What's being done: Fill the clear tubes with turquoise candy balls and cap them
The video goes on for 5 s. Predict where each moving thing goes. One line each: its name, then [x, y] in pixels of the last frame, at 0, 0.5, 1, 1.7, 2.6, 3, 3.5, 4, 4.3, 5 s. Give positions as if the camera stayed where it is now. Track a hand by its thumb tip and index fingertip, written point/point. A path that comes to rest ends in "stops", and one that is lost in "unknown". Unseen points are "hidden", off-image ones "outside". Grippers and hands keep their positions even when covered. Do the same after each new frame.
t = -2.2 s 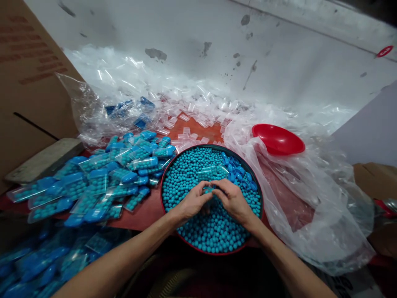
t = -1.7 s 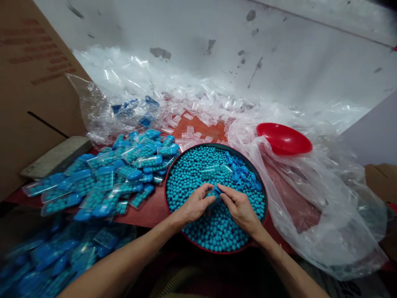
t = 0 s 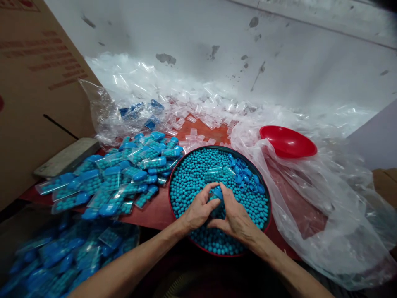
clear tube of turquoise candy: [216, 208] [216, 209] [152, 150] hidden hidden hidden hidden hidden hidden hidden
blue tube cap: [217, 192] [216, 194] [160, 146] hidden hidden hidden hidden hidden hidden hidden
clear tube of turquoise candy: [213, 175] [213, 175] [213, 175] [219, 172] [210, 179] [217, 192] [215, 192] [213, 192] [213, 194] [215, 195]
blue tube cap: hidden hidden hidden hidden [233, 190] [230, 185] [230, 182] [220, 187] stops
left hand: [221, 200]/[221, 186] [221, 201]/[221, 194] [163, 150]/[160, 143] [215, 179]/[215, 171] [216, 182]/[214, 172] [223, 196]/[220, 189] [220, 194]/[218, 189] [219, 194]/[218, 185] [219, 195]/[218, 182] [220, 195]/[219, 180]
right hand: [209, 223]/[219, 186] [207, 217]/[215, 188] [225, 192]/[222, 185] [238, 177]/[239, 168] [239, 199]/[237, 194] [238, 184]/[236, 180] [235, 190]/[228, 182] [224, 192]/[215, 184] [224, 196]/[215, 192] [220, 194]/[219, 178]

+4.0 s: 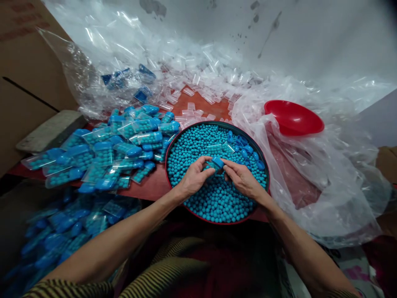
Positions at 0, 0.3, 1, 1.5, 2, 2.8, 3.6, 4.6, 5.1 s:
clear tube of turquoise candy: [210, 167] [209, 169] [212, 170] [216, 181] [167, 158] hidden hidden hidden hidden
blue tube cap: [218, 163] [216, 165] [215, 162] [214, 166] [177, 152] hidden hidden hidden hidden
clear tube of turquoise candy: [215, 149] [215, 149] [215, 149] [215, 149] [215, 149] [212, 146] [206, 165] [210, 167] [212, 168]
left hand: [216, 170]/[215, 162] [216, 171]/[216, 158] [217, 171]/[216, 156] [223, 171]/[221, 165] [181, 157]/[181, 148] [216, 153]/[217, 148] [215, 169]/[214, 164] [218, 175]/[218, 164] [217, 176]/[216, 164]
right hand: [221, 168]/[212, 160] [221, 171]/[212, 167] [218, 170]/[217, 154] [208, 187]/[214, 159] [214, 183]/[215, 160] [238, 171]/[239, 160] [235, 172]/[228, 168] [226, 171]/[221, 163] [234, 167]/[225, 161]

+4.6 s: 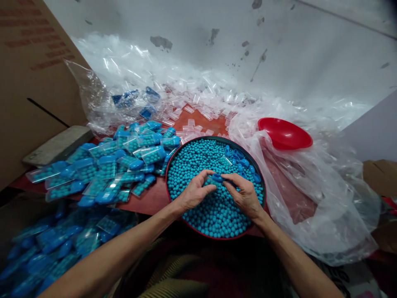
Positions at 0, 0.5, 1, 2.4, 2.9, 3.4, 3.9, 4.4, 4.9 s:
clear tube of turquoise candy: [210, 180] [212, 180] [211, 181] [209, 185] [216, 193] [182, 165] [159, 142] hidden hidden
blue tube cap: [217, 178] [222, 175] [220, 177] [213, 177] [215, 177] [192, 164] [173, 140] stops
clear tube of turquoise candy: [228, 161] [228, 161] [228, 161] [228, 161] [228, 161] [228, 161] [228, 161] [227, 168] [227, 174]
left hand: [218, 187]/[218, 176] [217, 188]/[215, 176] [218, 187]/[217, 174] [216, 183]/[213, 174] [222, 184]/[221, 177] [192, 168]/[192, 159] [171, 149]/[171, 138] [213, 163]/[214, 152] [213, 166]/[219, 163]
right hand: [226, 184]/[220, 176] [233, 180]/[224, 174] [227, 183]/[221, 179] [208, 207]/[215, 172] [210, 197]/[217, 173] [213, 198]/[222, 168] [227, 169]/[226, 162] [224, 164]/[223, 160] [227, 174]/[230, 176]

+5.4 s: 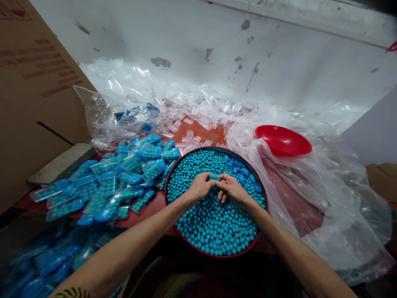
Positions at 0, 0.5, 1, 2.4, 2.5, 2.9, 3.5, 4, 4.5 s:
clear tube of turquoise candy: [214, 179] [210, 191] [206, 188] [204, 196] [204, 195] [203, 196] [210, 203] [210, 206] [117, 156]
blue tube cap: hidden hidden [231, 172] [211, 188] [211, 188] [212, 190] [210, 188] [209, 192] [132, 153]
left hand: [216, 181]/[218, 180] [212, 195]/[216, 192] [209, 190]/[211, 186] [211, 193]/[211, 182] [211, 193]/[211, 184] [212, 194]/[211, 186] [213, 197]/[213, 181] [217, 198]/[216, 192] [130, 160]/[127, 149]
right hand: [216, 183]/[218, 182] [225, 180]/[224, 183] [225, 175]/[223, 166] [220, 193]/[212, 189] [219, 195]/[211, 191] [219, 193]/[218, 187] [204, 216]/[210, 182] [205, 213]/[208, 188] [216, 183]/[212, 174]

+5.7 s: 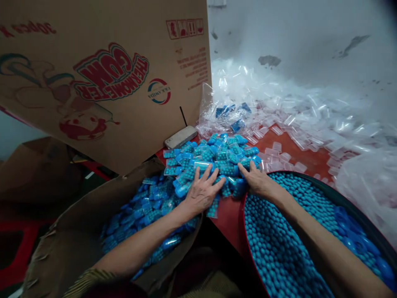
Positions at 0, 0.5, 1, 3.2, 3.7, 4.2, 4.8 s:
pile of capped candy tubes: [210, 164] [208, 164] [201, 161] [196, 149] stops
bunch of empty clear tubes: [277, 157] [277, 157] [277, 157] [280, 153] [298, 156] [305, 156] [353, 188]
left hand: [217, 188]/[225, 180] [179, 187]/[182, 173] [192, 206]/[189, 190] [258, 162]/[255, 162] unknown
right hand: [250, 183]/[238, 164] [239, 190]/[229, 169] [188, 189]/[182, 177] [278, 159]/[277, 154] [302, 156]/[297, 153] [300, 154]/[296, 156] [332, 183]/[317, 175]

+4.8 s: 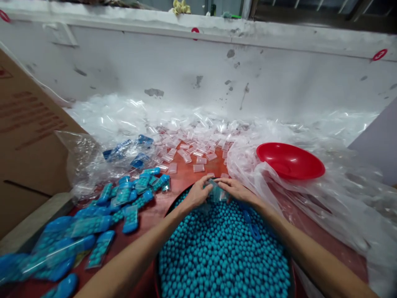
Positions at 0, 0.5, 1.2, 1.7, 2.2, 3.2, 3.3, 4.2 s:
bunch of empty clear tubes: [215, 192] [215, 207] stops
clear plastic tube: hidden [202, 216] [201, 238] [201, 238] [204, 241] [208, 252] [210, 252] [213, 246]
clear plastic tube: hidden hidden [237, 212] [237, 206] [208, 252] [209, 262] [210, 261] [214, 257]
left hand: [214, 184]/[214, 175] [193, 220]/[196, 207] [205, 236]/[208, 231] [207, 244]/[207, 237] [202, 233]/[203, 225] [206, 264]/[210, 240] [207, 266]/[210, 230] [213, 271]/[211, 222]
right hand: [218, 184]/[212, 181] [231, 200]/[225, 194] [207, 248]/[203, 235] [233, 211]/[230, 204] [213, 246]/[212, 240] [208, 245]/[197, 250] [211, 249]/[203, 254] [218, 239]/[209, 236]

